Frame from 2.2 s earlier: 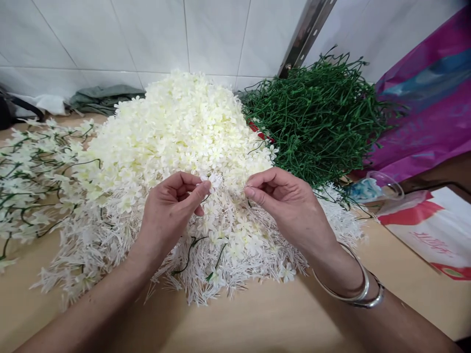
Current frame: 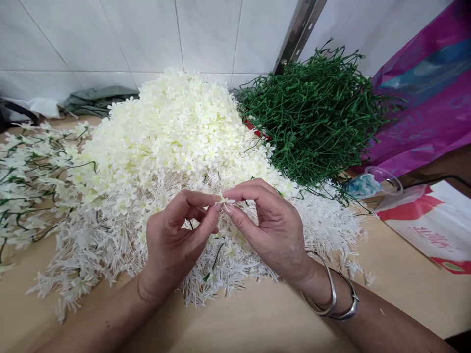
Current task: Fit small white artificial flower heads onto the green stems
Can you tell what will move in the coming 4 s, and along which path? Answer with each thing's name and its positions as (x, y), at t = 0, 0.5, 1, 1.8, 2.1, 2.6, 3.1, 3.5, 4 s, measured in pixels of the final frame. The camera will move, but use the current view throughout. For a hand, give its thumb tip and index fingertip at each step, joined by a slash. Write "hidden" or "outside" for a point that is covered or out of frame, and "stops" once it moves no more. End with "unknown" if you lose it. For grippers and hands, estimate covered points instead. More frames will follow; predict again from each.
small white flower head: (224, 201) (248, 182) (237, 190) (228, 199) (244, 182) (237, 194) (240, 194) (239, 201) (234, 205)
thin green branched stem: hidden (246, 195) (217, 196) (208, 207) (219, 193) (220, 191) (227, 193) (225, 194) (226, 198)
left hand: (217, 206)/(216, 208) (220, 194)/(214, 181) (205, 196)/(195, 170) (188, 191)/(190, 194) (214, 201)/(217, 175) (212, 195)/(217, 192) (218, 199)/(225, 194) (219, 194)/(219, 191) (226, 199)/(225, 204)
right hand: (225, 206)/(221, 202) (249, 176)/(251, 179) (234, 187)/(237, 191) (225, 197)/(231, 196) (241, 181)/(250, 181) (234, 192)/(236, 190) (237, 194)/(235, 188) (234, 204)/(236, 197) (229, 206)/(235, 203)

